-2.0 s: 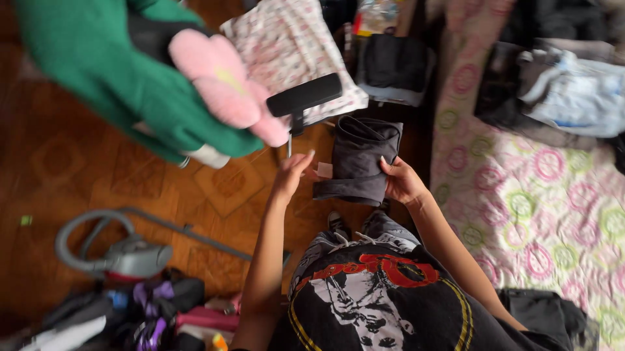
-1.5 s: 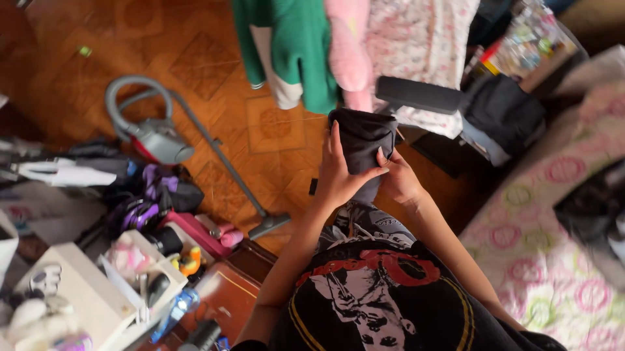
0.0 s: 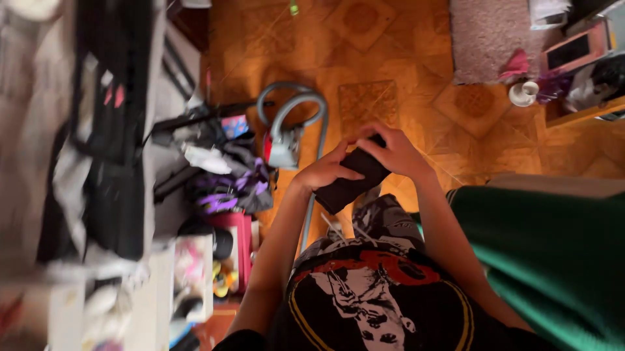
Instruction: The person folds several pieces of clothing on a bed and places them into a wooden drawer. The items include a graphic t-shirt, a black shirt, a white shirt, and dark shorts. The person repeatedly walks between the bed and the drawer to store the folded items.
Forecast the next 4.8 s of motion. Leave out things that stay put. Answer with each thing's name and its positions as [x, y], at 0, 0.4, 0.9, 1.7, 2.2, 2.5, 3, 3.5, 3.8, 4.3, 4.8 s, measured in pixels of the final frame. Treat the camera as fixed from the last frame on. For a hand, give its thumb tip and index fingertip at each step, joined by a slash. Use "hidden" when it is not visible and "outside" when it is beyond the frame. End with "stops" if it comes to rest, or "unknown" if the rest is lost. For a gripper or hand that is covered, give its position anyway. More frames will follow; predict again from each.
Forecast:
folded dark gray garment: [353, 175] [424, 43] outside outside outside outside outside outside outside hidden hidden
left hand: [364, 178]/[364, 138] [403, 9]/[418, 24] outside outside outside outside outside outside outside outside outside
right hand: [361, 144]/[362, 129] [437, 4]/[442, 17] outside outside outside outside outside outside outside outside outside

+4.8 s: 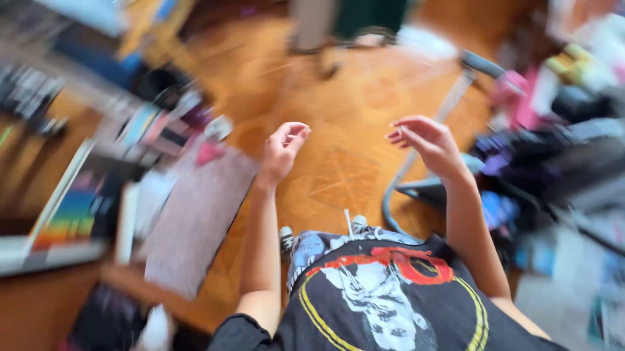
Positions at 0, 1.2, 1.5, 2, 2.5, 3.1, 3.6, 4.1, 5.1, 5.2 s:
left hand: [305, 135]/[306, 130] outside outside outside outside outside outside outside outside outside
right hand: [401, 131]/[395, 122] outside outside outside outside outside outside outside outside outside

